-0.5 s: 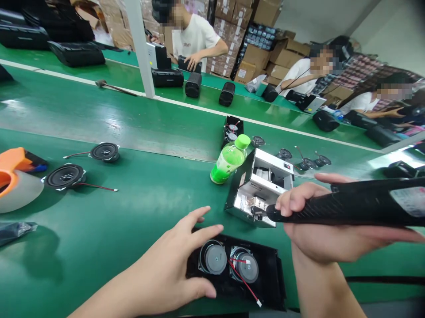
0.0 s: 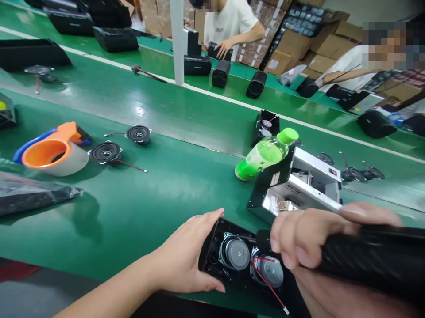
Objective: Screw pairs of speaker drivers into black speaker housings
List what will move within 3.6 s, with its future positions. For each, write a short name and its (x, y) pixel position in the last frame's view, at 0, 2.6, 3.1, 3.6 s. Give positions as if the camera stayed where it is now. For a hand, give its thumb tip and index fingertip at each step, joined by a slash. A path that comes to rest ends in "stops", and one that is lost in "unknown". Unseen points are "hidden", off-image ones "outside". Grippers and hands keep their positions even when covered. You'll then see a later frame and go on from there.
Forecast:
black speaker housing with two drivers: (251, 268) (249, 264) (241, 259) (240, 258)

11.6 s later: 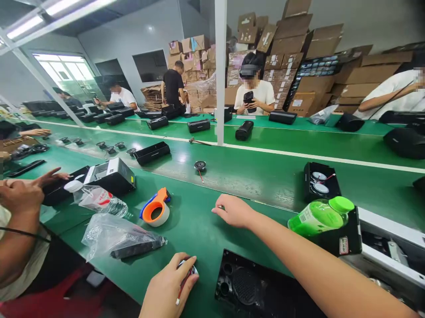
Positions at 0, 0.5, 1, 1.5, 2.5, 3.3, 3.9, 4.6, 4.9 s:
round speaker driver with red wire: (187, 269) (186, 276) (183, 268) (213, 269) (249, 287) (249, 284) (249, 285) (251, 284) hidden
round speaker driver with red wire: (222, 210) (246, 209) (244, 214) (241, 219) (285, 304) (282, 300) (283, 301) stops
left hand: (191, 272)/(197, 261) (183, 284)/(195, 266) (185, 272)/(190, 260) (208, 279)/(225, 268) (243, 295)/(254, 285) (241, 290)/(252, 284) (242, 290)/(254, 283) (241, 280)/(251, 267) (280, 314)/(288, 299)
right hand: (212, 213)/(217, 211) (239, 214)/(239, 205) (229, 226)/(232, 219) (236, 222)/(235, 214) outside/(284, 290) outside/(280, 288) outside/(279, 288) outside outside

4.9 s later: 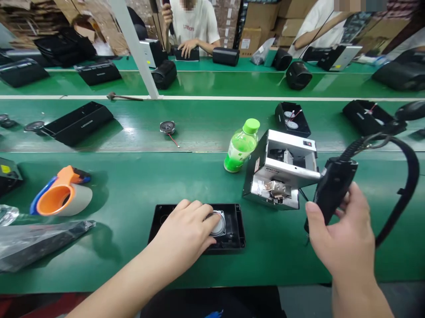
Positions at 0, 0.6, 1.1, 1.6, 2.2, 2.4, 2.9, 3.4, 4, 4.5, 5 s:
black electric screwdriver: (331, 193) (352, 195) (352, 196) (348, 199) (348, 199) (346, 199) (350, 202) (368, 212) outside (380, 158) (397, 222)
left hand: (210, 234)/(215, 220) (207, 232)/(215, 216) (206, 233)/(216, 216) (205, 235)/(215, 219) (205, 234)/(216, 218) (205, 233)/(216, 218) (205, 232)/(216, 217) (188, 223)/(194, 192) (215, 221)/(218, 200) (241, 248)/(246, 224) (242, 248)/(245, 225)
right hand: (306, 201)/(340, 180) (345, 208)/(332, 198) (346, 213)/(332, 194) (344, 217)/(329, 203) (342, 215)/(328, 200) (340, 216)/(326, 202) (343, 218)/(329, 202) (402, 224)/(348, 193) unknown

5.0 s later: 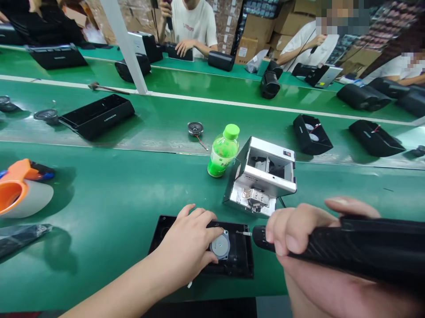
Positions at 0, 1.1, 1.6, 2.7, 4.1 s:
black electric screwdriver: (352, 249) (307, 226) (317, 232) (316, 233) hidden
right hand: (414, 277)/(341, 205) (358, 261)/(277, 204) (375, 272)/(279, 210) (378, 276)/(281, 211) unknown

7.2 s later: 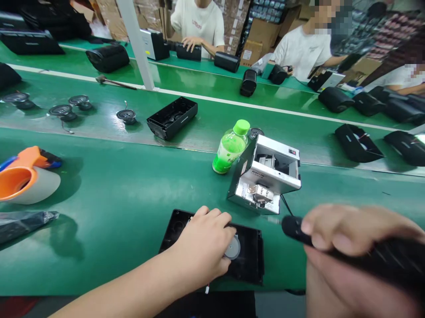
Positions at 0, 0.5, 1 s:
black electric screwdriver: (319, 226) (341, 185) (289, 231)
black speaker housing: (212, 246) (212, 246) (222, 245)
left hand: (227, 257)/(227, 242) (212, 247)/(218, 215) (199, 268)/(200, 210)

